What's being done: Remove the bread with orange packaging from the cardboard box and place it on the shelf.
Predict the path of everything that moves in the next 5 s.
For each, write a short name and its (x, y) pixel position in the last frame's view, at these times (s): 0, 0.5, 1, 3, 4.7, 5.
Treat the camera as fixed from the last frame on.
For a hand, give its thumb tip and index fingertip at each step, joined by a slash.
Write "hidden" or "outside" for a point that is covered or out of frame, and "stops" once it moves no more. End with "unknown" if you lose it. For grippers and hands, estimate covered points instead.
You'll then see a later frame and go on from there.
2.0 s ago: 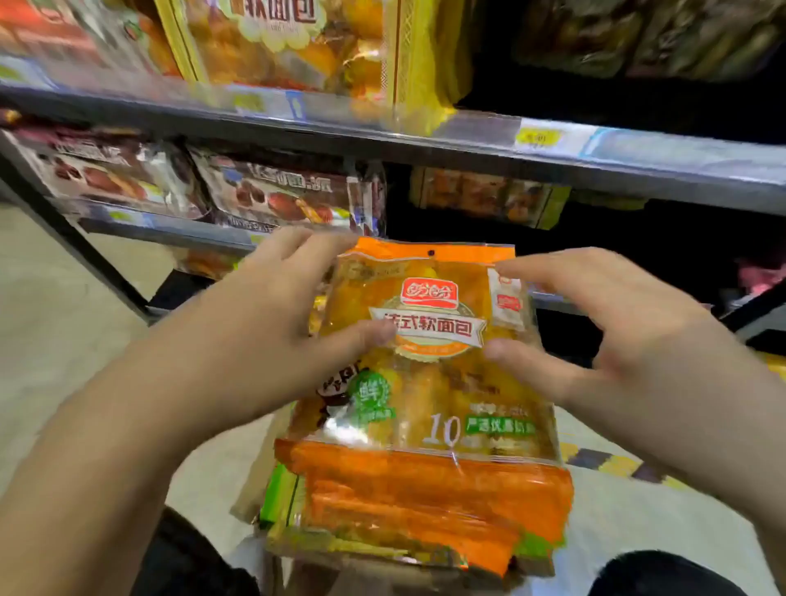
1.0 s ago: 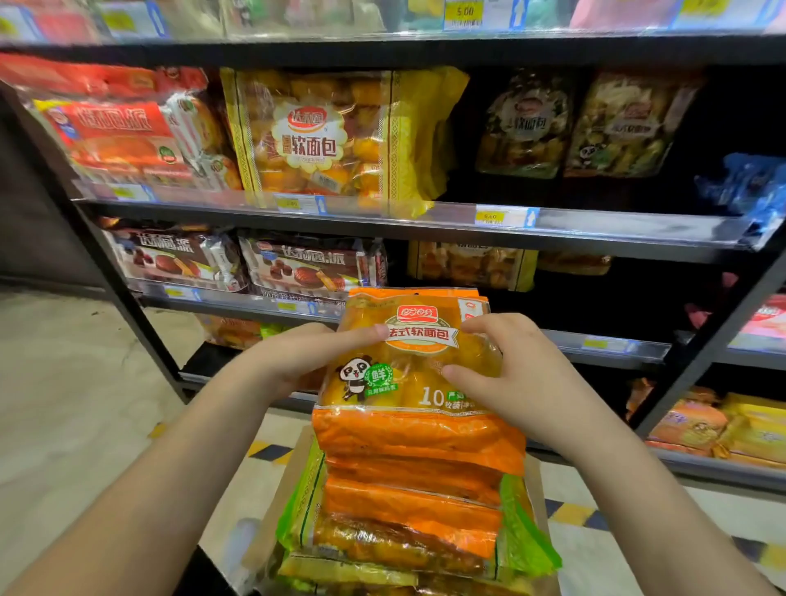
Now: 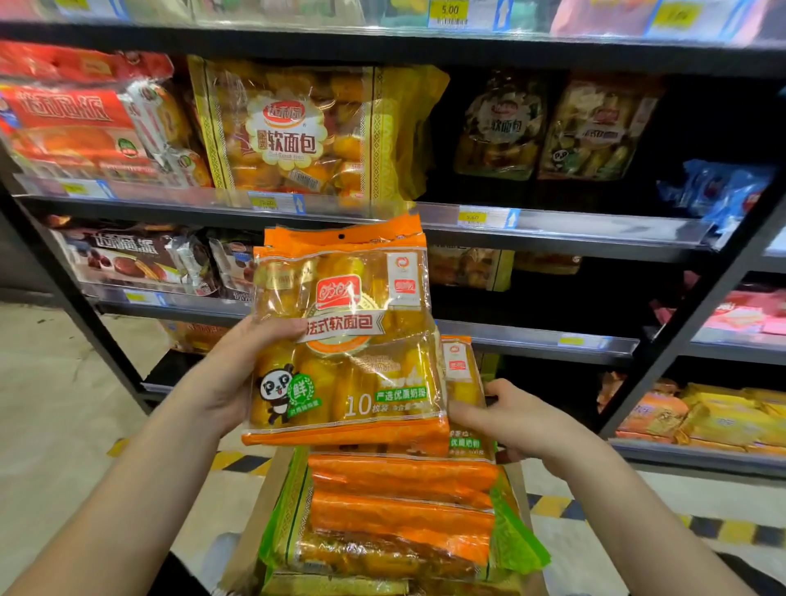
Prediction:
orange bread packs: (346, 338) (355, 335) (356, 296) (402, 190) (458, 151) (459, 148)
orange bread packs: (452, 412) (459, 405) (506, 350) (534, 141) hidden hidden
left hand: (313, 340)/(316, 309) (321, 342)/(328, 300) (310, 290)/(323, 262) (373, 196)/(369, 180) (432, 151)/(412, 122) (434, 156)/(415, 124)
right hand: (430, 402)/(464, 397) (442, 412)/(450, 420) (531, 353)/(523, 338) (571, 137)/(562, 137) unknown

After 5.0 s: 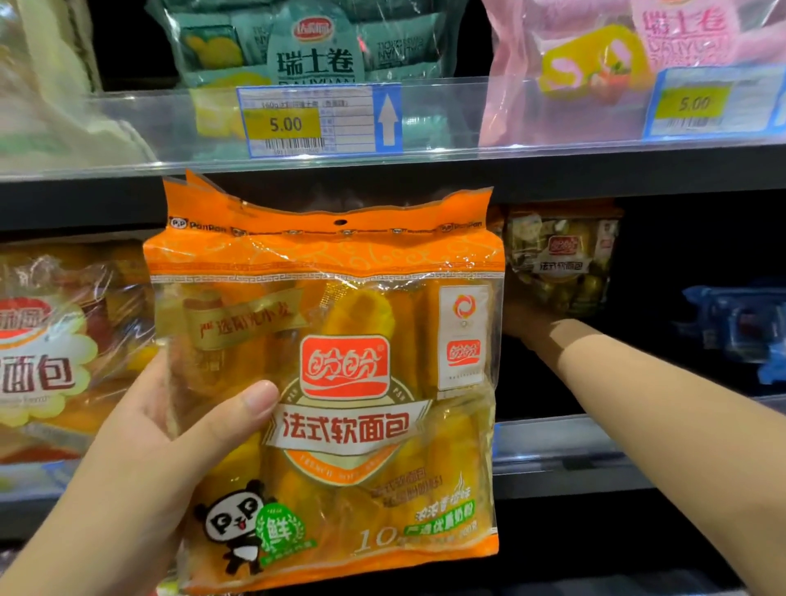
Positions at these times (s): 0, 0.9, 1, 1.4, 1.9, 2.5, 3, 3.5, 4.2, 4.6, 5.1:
orange bread packs: (334, 393) (424, 402) (455, 402) (580, 387) (776, 305) (666, 323) (637, 314) (621, 290) (583, 275) (571, 273) (569, 271)
left hand: (266, 431)/(255, 321) (374, 437)/(332, 325) (423, 423)/(359, 319) (585, 397)/(451, 306) outside/(629, 264) (603, 336)/(563, 315) (587, 373)/(535, 330) (590, 355)/(538, 313) (568, 337)/(517, 332) (578, 351)/(530, 338) (562, 353)/(532, 342)
right hand: (460, 302)/(467, 292) (501, 309)/(495, 301) (539, 306)/(537, 310) (740, 444)/(663, 366) outside (723, 365)/(729, 316) (703, 359)/(706, 318) (653, 331)/(689, 299) (606, 326)/(635, 302) (593, 330)/(623, 307) (601, 342)/(610, 325)

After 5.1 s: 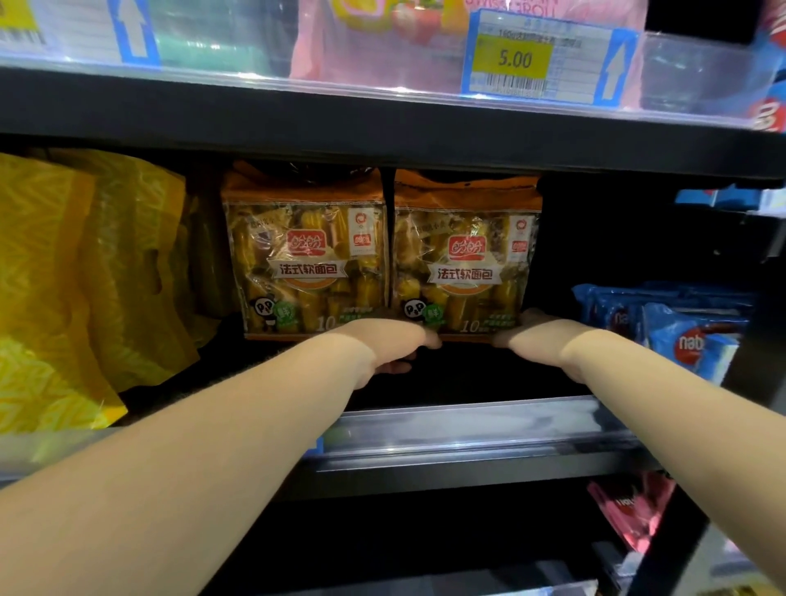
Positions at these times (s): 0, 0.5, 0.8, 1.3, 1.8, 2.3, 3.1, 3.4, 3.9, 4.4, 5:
left hand: (441, 343)/(421, 331) (441, 342)/(419, 331) (440, 341)/(416, 329) (404, 323)/(378, 280) outside/(160, 412) unknown
right hand: (487, 335)/(504, 318) (485, 343)/(491, 324) (486, 344)/(494, 322) (473, 326)/(496, 300) outside/(242, 467) unknown

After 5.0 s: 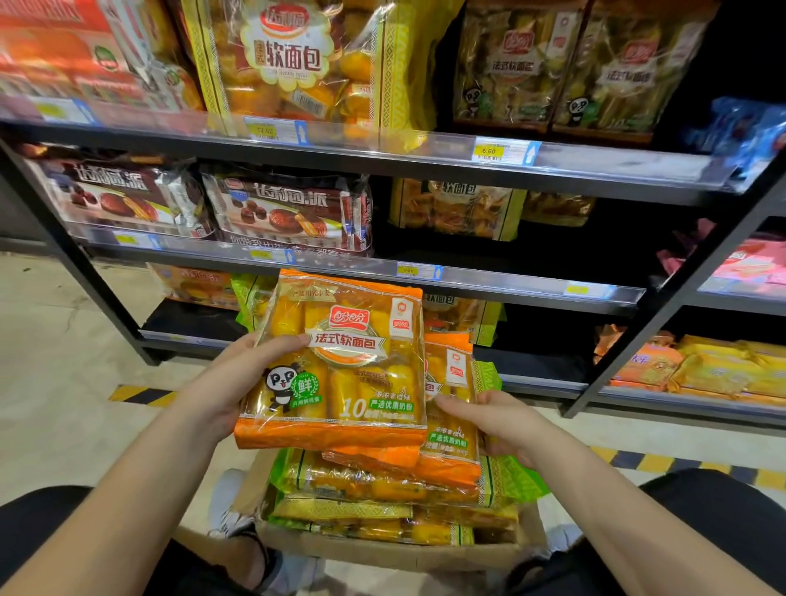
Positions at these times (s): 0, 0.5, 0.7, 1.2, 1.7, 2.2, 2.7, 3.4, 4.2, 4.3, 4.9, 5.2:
orange bread packs: (340, 362) (344, 362) (343, 363) (352, 348) (374, 290) (410, 225) (416, 190) (432, 183) (428, 189) (426, 193) (427, 186) (428, 182)
orange bread packs: (442, 412) (447, 412) (449, 407) (477, 366) (518, 296) (565, 218) (587, 116) (557, 46) (539, 65) (537, 67) (513, 64) (513, 67)
left hand: (311, 338)/(306, 332) (319, 338)/(311, 331) (319, 339)/(315, 333) (324, 321)/(324, 316) (353, 263)/(347, 258) (393, 186)/(387, 171) (402, 138)/(395, 131) (407, 131)/(400, 120) (400, 124)/(379, 120) (400, 128)/(378, 122) unknown
right hand: (431, 402)/(449, 410) (430, 414)/(444, 408) (431, 408)/(444, 398) (489, 371)/(494, 355) (542, 302)/(541, 281) (594, 241)/(594, 216) (628, 135)/(623, 118) (595, 64)/(589, 62) unknown

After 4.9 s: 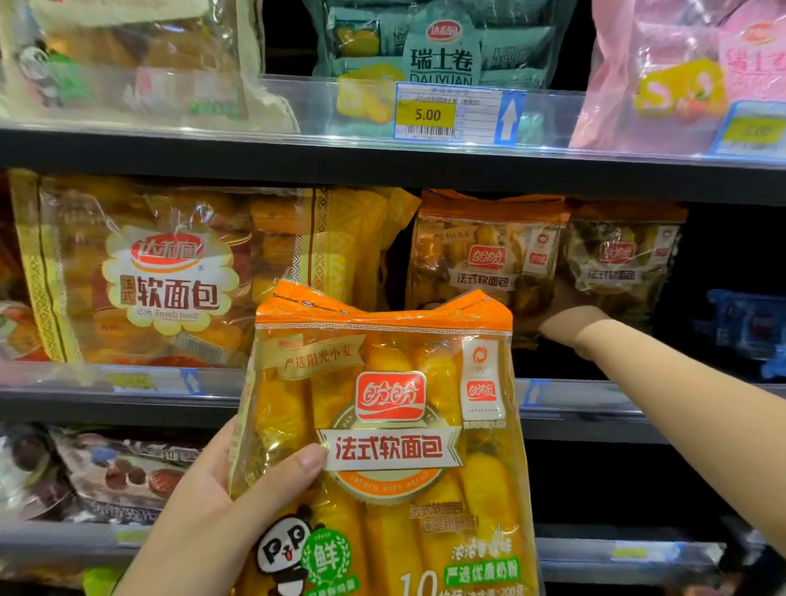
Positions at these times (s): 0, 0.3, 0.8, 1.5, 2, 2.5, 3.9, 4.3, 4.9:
orange bread packs: (391, 463) (389, 464) (459, 502) (686, 464) outside (703, 295) (641, 273) (631, 270) (630, 271)
right hand: (492, 317)/(520, 276) (504, 319)/(527, 288) (542, 320)/(569, 302) outside outside (770, 333)/outside (672, 314)/(687, 313) (663, 326)/(676, 307) (660, 342)/(666, 307)

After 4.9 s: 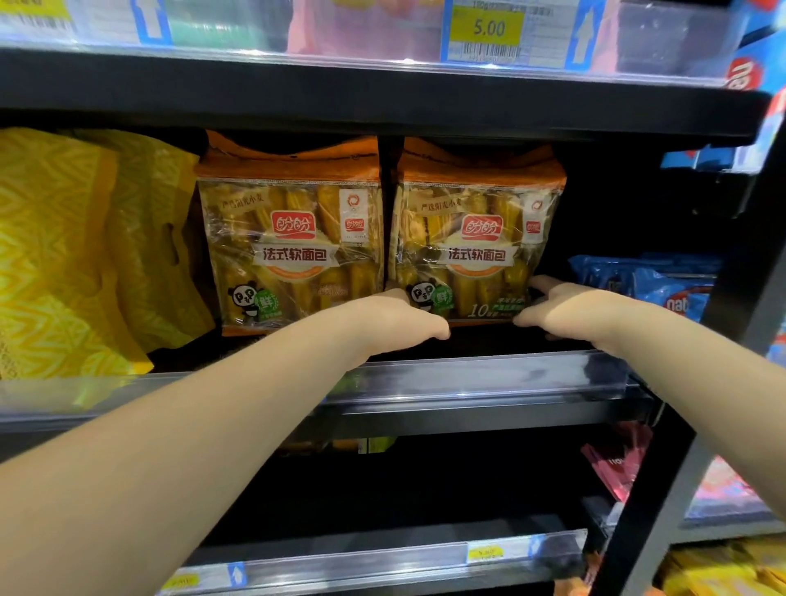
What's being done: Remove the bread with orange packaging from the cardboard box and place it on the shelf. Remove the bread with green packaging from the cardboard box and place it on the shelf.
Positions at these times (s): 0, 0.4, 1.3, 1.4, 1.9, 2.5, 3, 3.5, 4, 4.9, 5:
left hand: (449, 320)/(405, 298) (442, 320)/(407, 301) (349, 475)/(338, 340) outside/(279, 416) unknown
right hand: (508, 314)/(522, 277) (510, 312)/(531, 282) (422, 482)/(425, 319) outside/(385, 408) unknown

